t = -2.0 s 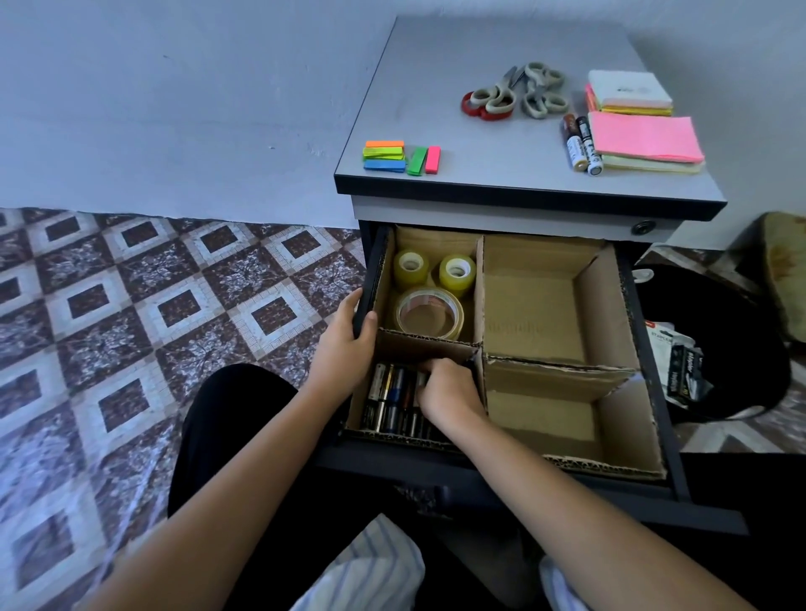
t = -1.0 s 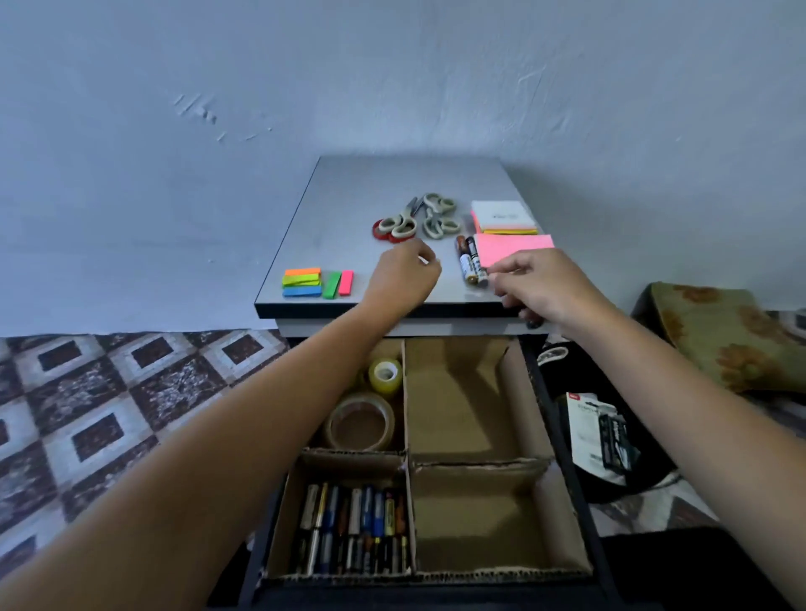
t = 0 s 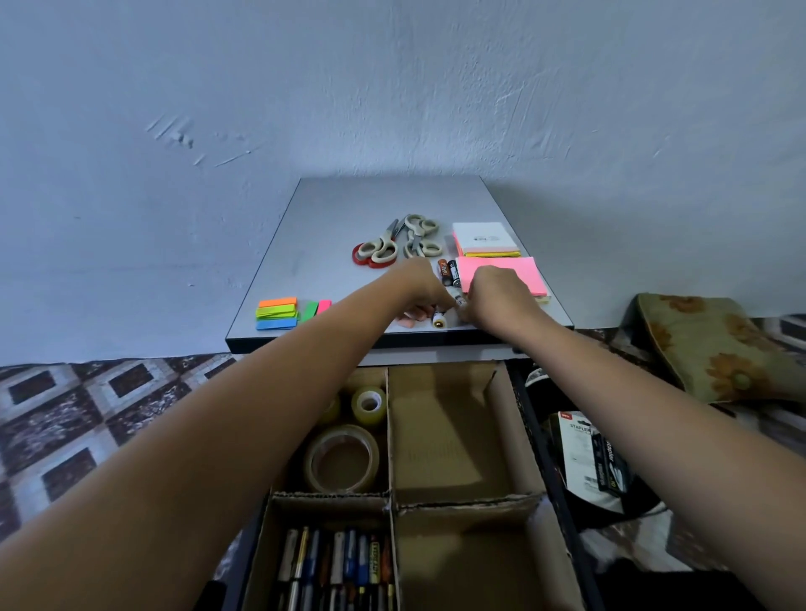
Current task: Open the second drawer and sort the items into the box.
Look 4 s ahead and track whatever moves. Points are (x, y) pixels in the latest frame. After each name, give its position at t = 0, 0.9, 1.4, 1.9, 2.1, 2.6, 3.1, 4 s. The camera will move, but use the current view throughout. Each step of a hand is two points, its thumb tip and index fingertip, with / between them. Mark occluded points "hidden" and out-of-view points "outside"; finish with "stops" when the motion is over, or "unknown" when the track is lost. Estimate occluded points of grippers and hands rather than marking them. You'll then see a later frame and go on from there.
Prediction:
brown and white batteries: (441, 306) (442, 274) (417, 272) (383, 261) (373, 266) (374, 457) (381, 558) (375, 608)
black and white batteries: (456, 280) (470, 260) (453, 274) (437, 276) (433, 275) (436, 440) (423, 554) (397, 574)
left hand: (445, 303)/(436, 303) (444, 264)/(437, 262) (423, 263)/(417, 262) (387, 251)/(382, 251) (379, 255)/(373, 255) (382, 460)/(389, 445) (379, 580)/(382, 578) (396, 554)/(406, 549)
right hand: (471, 307)/(484, 308) (467, 259)/(468, 256) (451, 261)/(452, 258) (428, 266)/(433, 261) (429, 265)/(430, 257) (424, 449)/(434, 456) (407, 569)/(416, 582) (378, 591)/(383, 596)

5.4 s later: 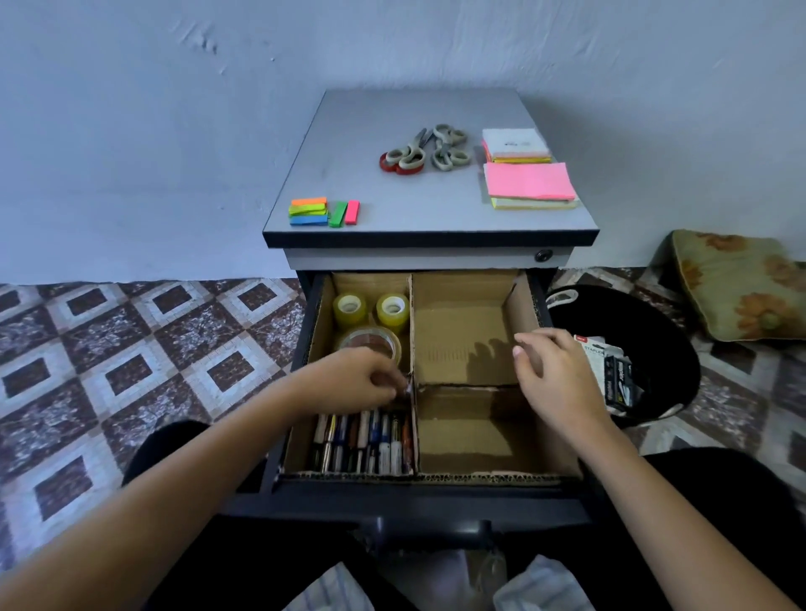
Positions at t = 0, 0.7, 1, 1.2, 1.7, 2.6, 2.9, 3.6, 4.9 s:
red-handled scissors: (399, 165) (399, 165) (399, 165) (399, 165) (419, 152) (419, 165) (408, 143) (423, 310) (447, 330)
cream-handled scissors: (408, 155) (408, 155) (409, 151) (412, 144) (469, 86) (504, 135) (493, 145) (519, 280) (528, 345)
left hand: (400, 389)/(412, 383) (391, 151)/(392, 150) (388, 157)/(388, 152) (391, 151)/(393, 149) (428, 89)/(405, 163) (397, 161)/(396, 164) (384, 139)/(385, 134) (384, 311)/(401, 302) (443, 360)/(438, 351)
right hand: (517, 347)/(516, 333) (444, 140)/(445, 152) (420, 141)/(425, 145) (423, 131)/(432, 142) (494, 93)/(489, 107) (508, 143)/(492, 144) (502, 142)/(494, 144) (532, 275)/(518, 272) (547, 341)/(531, 327)

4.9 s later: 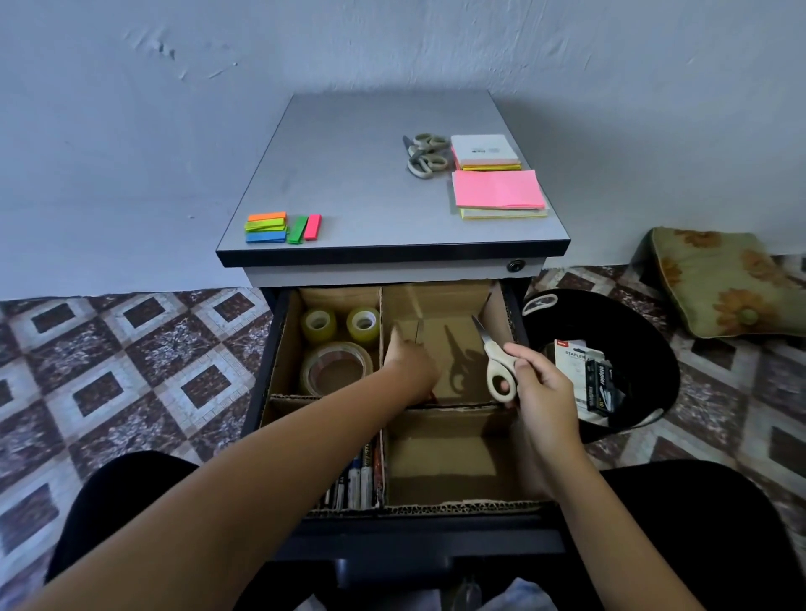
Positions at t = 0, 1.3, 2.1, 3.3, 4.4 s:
red-handled scissors: (421, 346) (408, 381) stops
cream-handled scissors: (500, 364) (431, 354) (416, 358) (423, 356) (423, 356)
cream-handled scissors: (428, 144) (428, 144) (428, 144) (409, 134) (386, 228)
cream-handled scissors: (426, 164) (426, 164) (426, 164) (426, 164) (474, 314)
left hand: (417, 378)/(412, 368) (307, 344)/(281, 313) (307, 347)/(283, 314) (391, 151)/(388, 148) (336, 244)/(346, 244)
right hand: (520, 359)/(503, 343) (437, 350)/(452, 346) (430, 332)/(433, 332) (450, 111)/(447, 125) (475, 314)/(462, 309)

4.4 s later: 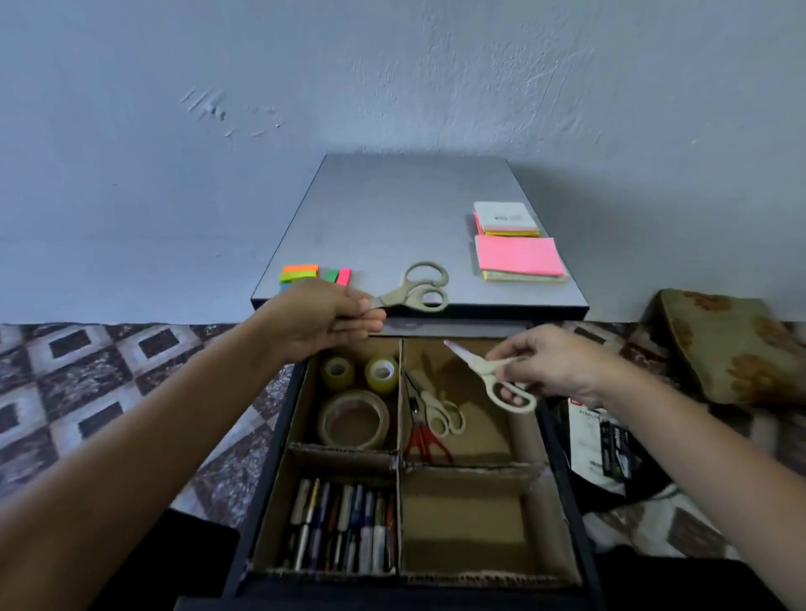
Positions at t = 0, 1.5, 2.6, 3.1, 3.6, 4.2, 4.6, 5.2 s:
cream-handled scissors: (416, 290) (431, 386) (458, 445) (461, 446) (461, 446) (458, 447) (464, 448) (478, 454)
cream-handled scissors: (496, 377) (474, 401) (474, 401) (457, 393) (455, 391) (472, 400) stops
left hand: (368, 303)/(378, 304) (392, 380)/(400, 383) (326, 389)/(306, 357) stops
right hand: (497, 377)/(485, 372) (475, 352)/(462, 345) (487, 439)/(483, 446) (471, 407)/(464, 413) (477, 401)/(462, 395) (472, 448)/(468, 446) (488, 441)/(486, 440) (476, 423)/(473, 419)

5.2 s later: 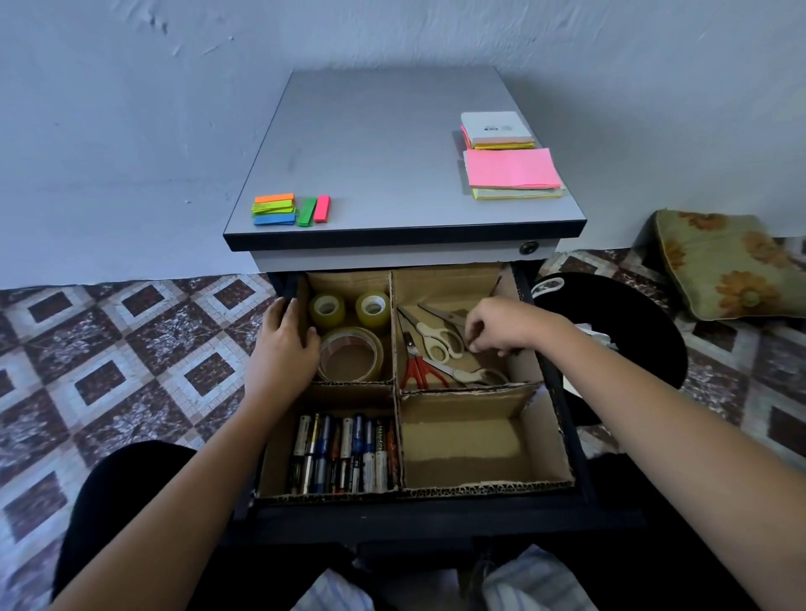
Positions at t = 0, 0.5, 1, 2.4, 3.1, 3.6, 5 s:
pink sticky note pad: (511, 168) (511, 168) (524, 164) (475, 427) (444, 458) (446, 483) (446, 483)
blue-patterned note pad: hidden hidden hidden (375, 382) (354, 378) (444, 387) (544, 361)
off-white patterned note pad: hidden hidden hidden hidden hidden (440, 451) (505, 465)
cream lined note pad: hidden hidden hidden (323, 408) (307, 412) (384, 396) (476, 370)
left hand: (314, 326)/(292, 295) (425, 220)/(429, 198) (490, 153)/(502, 152) (329, 383)/(336, 374) (309, 383)/(315, 375) (385, 375)/(403, 377) (462, 427)/(473, 431)
right hand: (471, 347)/(468, 343) (531, 187)/(529, 202) (559, 166)/(564, 167) (515, 423)/(514, 409) (491, 436)/(488, 438) (462, 382)/(461, 388) (559, 362)/(554, 360)

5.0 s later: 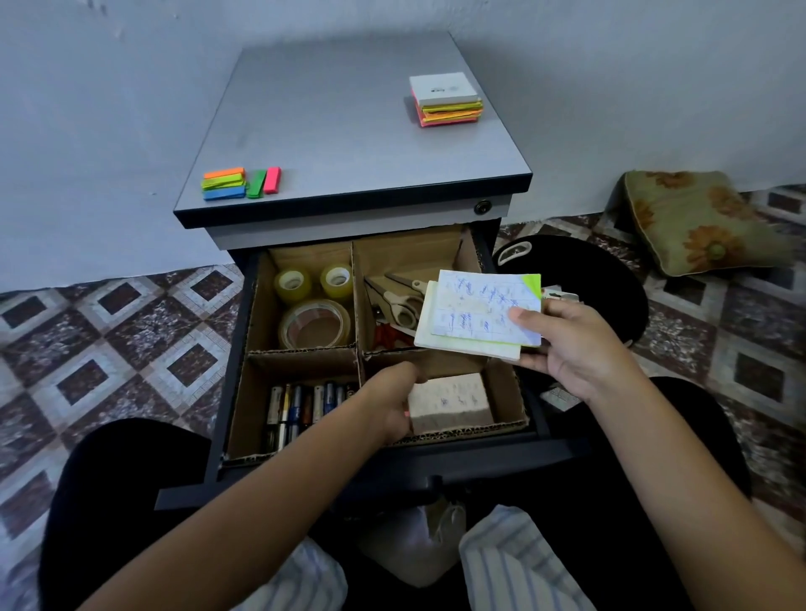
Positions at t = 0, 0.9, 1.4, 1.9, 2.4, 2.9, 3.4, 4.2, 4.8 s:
blue-patterned note pad: (487, 307) (442, 371) (410, 404) (410, 410) hidden hidden hidden hidden hidden
pale pink-dotted note pad: hidden hidden hidden (385, 392) (418, 394) (450, 403) stops
cream lined note pad: (431, 326) (341, 347) (326, 346) (394, 353) (468, 319) (463, 315) (465, 322) (415, 403) (410, 409)
left hand: (424, 383)/(434, 385) (318, 357)/(328, 350) (302, 357)/(314, 352) (372, 357)/(384, 354) (390, 388)/(407, 391) (426, 387)/(439, 385) (415, 374)/(419, 379) (262, 329)/(236, 302) (267, 327)/(244, 296)
right hand: (507, 311)/(503, 310) (478, 366)/(475, 357) (436, 394)/(452, 402) (433, 342)/(427, 342) (504, 316)/(504, 314) (503, 311)/(503, 310) (507, 317)/(507, 314) (447, 384)/(447, 404) (440, 351)/(428, 358)

